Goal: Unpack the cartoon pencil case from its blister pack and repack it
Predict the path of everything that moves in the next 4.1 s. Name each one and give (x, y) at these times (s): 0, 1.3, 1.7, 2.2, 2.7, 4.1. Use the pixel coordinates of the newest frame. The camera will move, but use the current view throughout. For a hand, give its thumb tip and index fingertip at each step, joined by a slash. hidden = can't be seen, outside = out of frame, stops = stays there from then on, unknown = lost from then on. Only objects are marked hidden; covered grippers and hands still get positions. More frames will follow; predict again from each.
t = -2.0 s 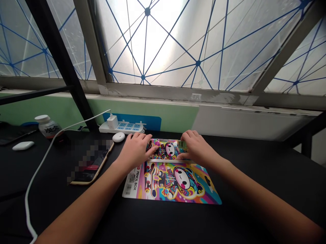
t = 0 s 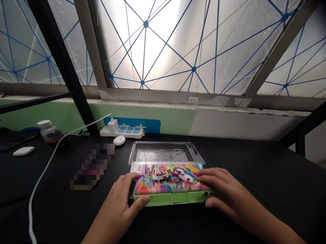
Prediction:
green cartoon pencil case: (171, 186) (172, 183) (173, 186) (173, 182) (172, 183) (166, 153)
printed cartoon backing card: (167, 166) (167, 166) (167, 166) (167, 166) (167, 166) (169, 183)
left hand: (144, 194)/(141, 175) (143, 195)/(141, 167) (142, 191)/(139, 169) (134, 185)/(136, 167) (143, 194)/(135, 165) (166, 154)/(159, 143)
right hand: (205, 193)/(199, 176) (168, 171)/(168, 168) outside/(194, 213) (212, 189)/(202, 173) (208, 194)/(204, 171) (185, 179)/(178, 168)

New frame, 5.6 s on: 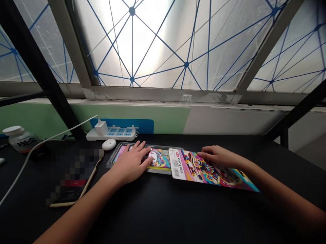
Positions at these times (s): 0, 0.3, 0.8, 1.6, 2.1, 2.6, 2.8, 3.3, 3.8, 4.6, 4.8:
green cartoon pencil case: (150, 159) (147, 160) (147, 161) (153, 162) (160, 168) (144, 167) (148, 165) (159, 160) (170, 155) (167, 160) (170, 160)
printed cartoon backing card: (210, 169) (208, 170) (216, 167) (214, 169) (211, 169) (187, 169) (166, 166) (171, 166) (172, 165) (168, 144) (170, 144)
clear plastic blister tray: (147, 159) (147, 160) (149, 162) (152, 162) (163, 168) (139, 169) (145, 166) (158, 159) (170, 154) (168, 161) (170, 162)
left hand: (153, 158)/(151, 148) (156, 161)/(152, 149) (156, 162)/(154, 150) (162, 164)/(158, 151) (143, 139)/(146, 138) (124, 132)/(138, 136) (132, 134)/(141, 136) (155, 157)/(153, 147) (156, 161)/(157, 162) (158, 171)/(159, 146) (164, 175)/(163, 145)
right hand: (197, 153)/(204, 160) (187, 153)/(189, 156) (195, 153)/(195, 154) (191, 153)/(193, 154) (194, 156)/(194, 155) (167, 161)/(167, 148) (144, 159)/(145, 150) (186, 153)/(186, 148) (190, 163)/(188, 166) (184, 161)/(183, 143) (186, 160)/(187, 141)

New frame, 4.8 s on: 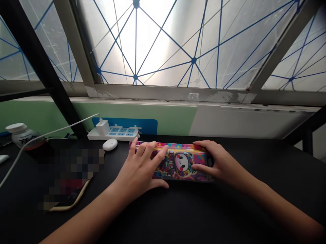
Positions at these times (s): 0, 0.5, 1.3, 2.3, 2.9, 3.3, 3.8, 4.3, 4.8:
green cartoon pencil case: (174, 165) (171, 171) hidden (159, 169) (154, 159) (153, 156) (165, 159) stops
printed cartoon backing card: (174, 146) (169, 162) (180, 167) (214, 171) (226, 163) (260, 185) (173, 195) stops
clear plastic blister tray: (174, 167) (171, 174) hidden (159, 167) (155, 161) (155, 157) (168, 160) (166, 157) (166, 157)
left hand: (168, 182)/(167, 147) (159, 175)/(159, 165) unknown
right hand: (193, 166)/(193, 144) (189, 175)/(185, 167) (201, 186)/(188, 166) (182, 194)/(172, 163) (207, 169)/(186, 157) (227, 183)/(195, 163) (136, 234)/(128, 191) (171, 162)/(172, 159) (176, 162)/(178, 152)

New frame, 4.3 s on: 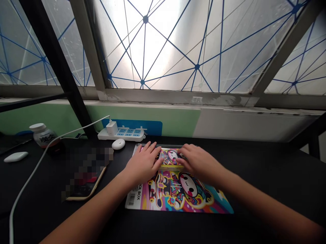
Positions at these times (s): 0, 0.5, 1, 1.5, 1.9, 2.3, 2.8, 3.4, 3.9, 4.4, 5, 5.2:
green cartoon pencil case: (167, 158) (169, 158) (167, 158) (183, 162) (176, 194) (182, 200) (183, 197) (183, 195) (176, 194) (175, 194) (177, 195) (176, 192)
left hand: (163, 158)/(162, 148) (163, 158)/(160, 146) (158, 152)/(152, 138) (164, 168)/(164, 156) (151, 218)/(151, 180) (144, 210)/(141, 171) (142, 203)/(137, 171) (145, 198)/(146, 187) (144, 209)/(138, 170) (142, 200)/(143, 173) (144, 206)/(137, 173) (130, 195)/(134, 172)
right hand: (176, 160)/(177, 158) (181, 161)/(182, 151) (182, 161)/(186, 151) (213, 173)/(208, 160) (208, 221)/(202, 200) (213, 201)/(202, 185) (221, 192)/(214, 169) (217, 187)/(212, 177) (173, 183)/(173, 179) (178, 185)/(179, 178) (222, 233)/(208, 188) (228, 202)/(212, 185)

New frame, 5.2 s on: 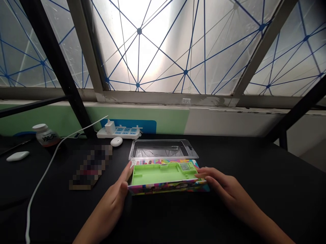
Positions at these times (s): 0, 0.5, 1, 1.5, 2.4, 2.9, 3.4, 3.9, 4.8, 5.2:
green cartoon pencil case: (166, 177) (167, 177) (169, 139) (162, 149) (154, 149) (153, 148) (153, 149) (154, 151) stops
printed cartoon backing card: (163, 162) (163, 162) (163, 162) (163, 162) (175, 174) (172, 177) (177, 181) (208, 162) (215, 157) (220, 157)
clear plastic blister tray: (164, 149) (164, 149) (164, 149) (164, 149) (156, 148) (156, 147) (155, 148) (154, 150) (158, 153) (157, 153)
left hand: (128, 179)/(131, 163) (133, 179)/(128, 158) (152, 146)/(142, 128) (149, 150)/(144, 142) (158, 147)/(155, 138) (159, 146)/(155, 138) (158, 146)/(155, 138) (160, 149)/(161, 141) (161, 151)/(163, 144) (161, 151)/(163, 144)
right hand: (204, 181)/(195, 171) (195, 185)/(193, 165) (193, 153)/(195, 136) (178, 161)/(177, 146) (173, 196)/(167, 178) (172, 175)/(178, 175) (172, 179)/(179, 178) (198, 151)/(203, 158) (196, 147)/(196, 150) (200, 146)/(200, 149)

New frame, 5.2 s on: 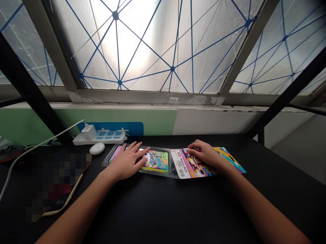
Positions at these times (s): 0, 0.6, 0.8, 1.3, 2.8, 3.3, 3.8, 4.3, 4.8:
green cartoon pencil case: (141, 159) (145, 162) (147, 164) (150, 167) (122, 161) (137, 162) (152, 162) stops
printed cartoon backing card: (206, 163) (200, 167) (200, 169) (195, 170) (167, 163) (152, 163) (156, 148) (156, 173) (157, 176)
clear plastic blister tray: (142, 161) (145, 163) (147, 165) (149, 168) (117, 163) (135, 163) (152, 164) (153, 161) (154, 163)
left hand: (147, 158)/(149, 148) (152, 161)/(153, 150) (156, 162)/(154, 150) (154, 159)/(155, 151) (99, 137)/(114, 135) (123, 149)/(124, 140) (130, 154)/(130, 146) (138, 176)/(143, 160) (138, 174)/(141, 150)
right hand: (187, 149)/(187, 151) (181, 150)/(181, 153) (178, 153)/(179, 155) (172, 160)/(175, 156) (140, 169)/(139, 147) (142, 157)/(145, 145) (175, 158)/(179, 152) (180, 174)/(167, 153) (173, 159)/(172, 145)

